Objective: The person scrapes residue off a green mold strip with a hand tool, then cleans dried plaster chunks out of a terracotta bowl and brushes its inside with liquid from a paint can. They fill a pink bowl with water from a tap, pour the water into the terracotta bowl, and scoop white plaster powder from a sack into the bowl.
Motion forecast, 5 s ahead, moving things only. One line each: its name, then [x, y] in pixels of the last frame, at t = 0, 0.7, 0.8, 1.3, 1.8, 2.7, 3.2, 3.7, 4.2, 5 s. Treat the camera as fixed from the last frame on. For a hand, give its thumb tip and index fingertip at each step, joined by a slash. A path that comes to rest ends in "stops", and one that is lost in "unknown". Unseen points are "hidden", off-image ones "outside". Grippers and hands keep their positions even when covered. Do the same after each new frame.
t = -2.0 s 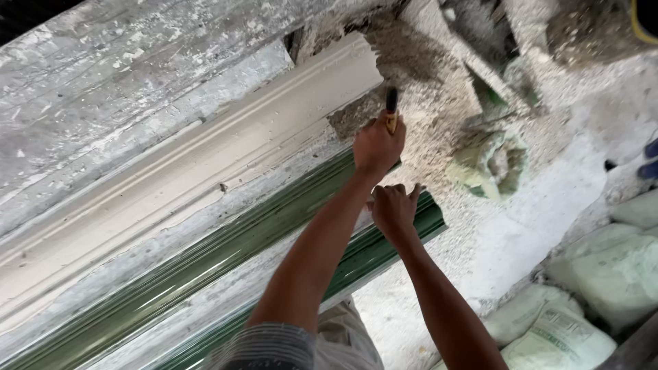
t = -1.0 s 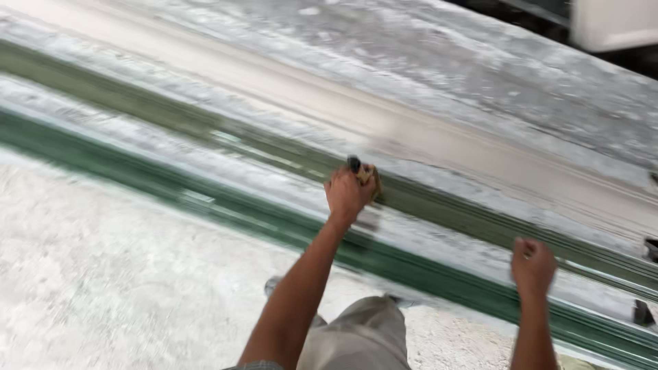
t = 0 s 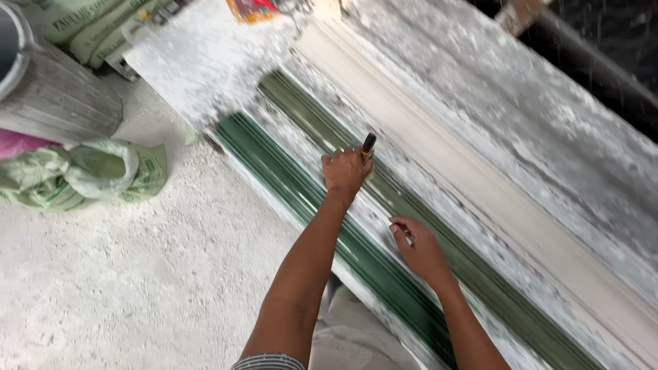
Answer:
paintbrush with wooden handle: [367, 154] [252, 29] [234, 11] outside outside stops
terracotta bowl: hidden [239, 3] [239, 3] [239, 3] [239, 3] outside [200, 37] [217, 62] [147, 6] [147, 6]
small black plastic container: hidden hidden hidden [254, 49] [254, 49] [254, 49] [250, 100] [256, 106] [265, 100] [272, 119]
left hand: [371, 158]/[358, 153] [268, 42]/[257, 55] [253, 12]/[246, 17] outside outside [187, 3]/[195, 8] [172, 78]/[183, 82] [193, 96]/[198, 104] outside [176, 8]/[199, 13]
right hand: [396, 229]/[396, 221] [309, 150]/[313, 147] [305, 142]/[309, 142] [245, 47]/[256, 29] [253, 66]/[263, 49] [268, 72]/[277, 56] [191, 60]/[187, 22] [198, 65]/[195, 25] [191, 7]/[212, 7] [224, 28]/[234, 45]

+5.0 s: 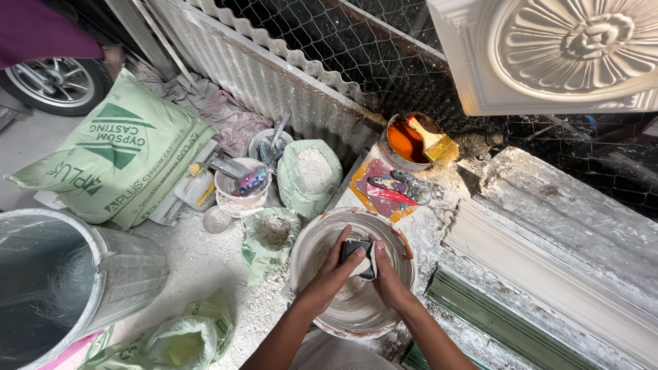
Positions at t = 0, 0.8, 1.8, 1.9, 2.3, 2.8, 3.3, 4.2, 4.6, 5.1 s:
terracotta bowl: [353, 275] [353, 275] [353, 275] [353, 275] [353, 275] [353, 275] [353, 275] [353, 281] [398, 294] [323, 271]
small black plastic container: [359, 258] [361, 256] [358, 260] [356, 262] [367, 259] [371, 257] [370, 260] [300, 232] [370, 214] [389, 210]
left hand: [354, 249]/[350, 229] [373, 268]/[345, 232] [338, 223]/[343, 230] [335, 222]/[340, 228] [358, 281]/[360, 248] [369, 277]/[353, 258] [370, 279]/[348, 260] [307, 234]/[297, 221] [360, 191]/[365, 199] [296, 252]/[312, 250]
right hand: [384, 243]/[368, 237] [387, 245]/[354, 256] [389, 245]/[363, 272] [384, 245]/[360, 276] [384, 280]/[375, 231] [377, 277]/[376, 231] [382, 282]/[378, 235] [399, 281]/[412, 259] [454, 308]/[455, 286] [390, 242]/[379, 231]

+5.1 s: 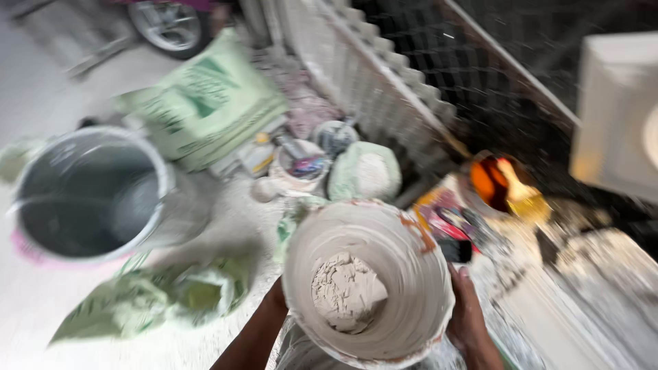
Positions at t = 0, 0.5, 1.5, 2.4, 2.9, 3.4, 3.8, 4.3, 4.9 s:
terracotta bowl: [367, 284] [325, 255] [370, 254] [363, 255] [365, 269] [365, 275] [371, 286] [385, 284] [374, 284]
left hand: [345, 254]/[359, 257] [302, 263]/[316, 256] [337, 243]/[331, 230] [314, 217]/[301, 206] [347, 249]/[335, 219] [319, 249]/[314, 226] [365, 229]/[354, 214] [352, 247]/[350, 219] [328, 229]/[328, 224]
right hand: [442, 280]/[431, 263] [345, 225]/[327, 215] [409, 241]/[413, 227] [401, 217]/[411, 203] [397, 209]/[403, 209] [413, 241]/[423, 216] [419, 283]/[421, 257] [430, 253]/[428, 237] [420, 308]/[426, 290]

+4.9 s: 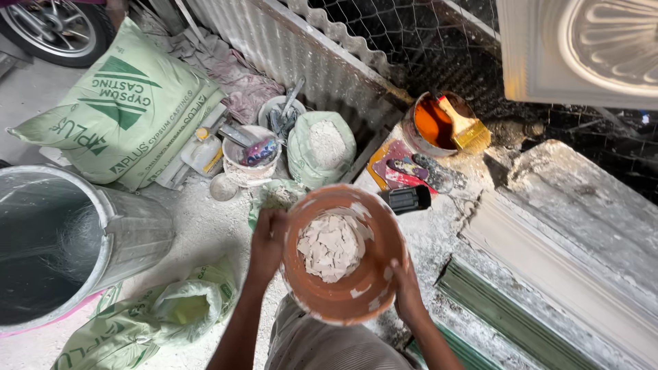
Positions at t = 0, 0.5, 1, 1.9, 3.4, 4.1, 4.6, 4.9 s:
terracotta bowl: [343, 254] [351, 253] [344, 239] [315, 213] [373, 266] [327, 230] [252, 208] [256, 203]
left hand: [284, 213]/[285, 208] [307, 250]/[303, 212] [299, 242]/[274, 218] [245, 259]/[260, 232] [314, 237]/[336, 232] [293, 215]/[315, 213] [189, 211]/[223, 206] [190, 212]/[217, 207]
right hand: [394, 263]/[397, 244] [394, 226]/[392, 213] [390, 209]/[401, 205] [353, 193]/[344, 185] [405, 264]/[406, 238] [385, 252]/[393, 214] [319, 185]/[306, 176] [312, 182]/[298, 180]

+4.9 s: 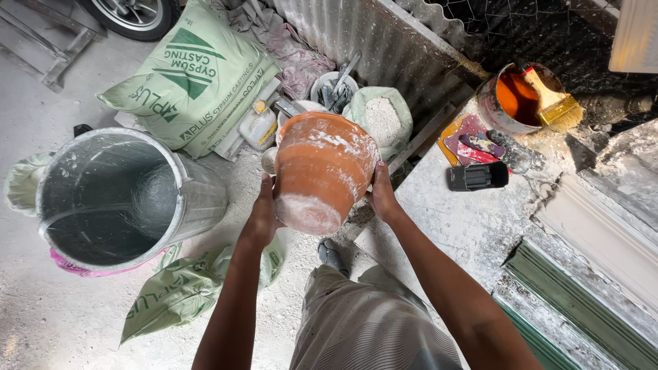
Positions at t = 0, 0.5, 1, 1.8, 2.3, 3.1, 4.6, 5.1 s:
terracotta bowl: [323, 173] [333, 152] [366, 143] [392, 193] [437, 220] [441, 259] [406, 195] [413, 198]
scraper with purple handle: [481, 145] [481, 145] [481, 145] [481, 145] [481, 145] [480, 149] [388, 244] [401, 252]
left hand: [263, 177]/[283, 176] [291, 153]/[292, 139] [364, 147]/[339, 99] [337, 134]/[352, 139] [402, 186]/[403, 169] [463, 157]/[477, 144] [401, 279]/[391, 261] [380, 272]/[376, 266]
right hand: [381, 154]/[363, 153] [387, 151]/[367, 151] [427, 145]/[407, 137] [487, 163]/[475, 151] [488, 241]/[497, 209] [500, 272]/[488, 258] [436, 235]/[458, 214] [434, 243]/[461, 227]

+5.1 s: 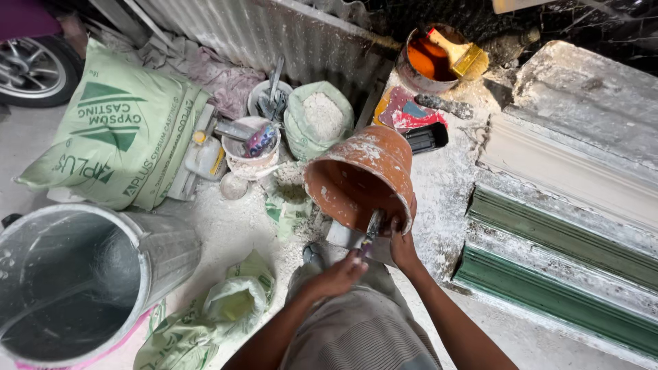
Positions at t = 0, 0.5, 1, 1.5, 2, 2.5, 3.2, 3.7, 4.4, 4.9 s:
terracotta bowl: [363, 180] [375, 186] [373, 195] [371, 190] [366, 190] [366, 188] [365, 188] [360, 188] stops
scraper with purple handle: [370, 234] [382, 213] [392, 207] [380, 199] [359, 200] [371, 200] [372, 194] [355, 197] [387, 215] [333, 190]
left hand: [357, 259]/[353, 255] [387, 231]/[379, 219] [397, 200]/[395, 207] [385, 204]/[376, 214] [379, 197]/[375, 188] [379, 206]/[376, 208] [388, 200]/[371, 203] [374, 211]/[359, 215] [377, 225]/[373, 231] [331, 198]/[329, 197]
right hand: [395, 215]/[415, 192] [417, 210]/[406, 208] [418, 194]/[418, 164] [398, 172]/[390, 147] [387, 168]/[380, 143] [388, 166]/[381, 142] [381, 163]/[374, 137] [371, 163]/[362, 139] [381, 158]/[376, 135] [379, 159]/[371, 133]

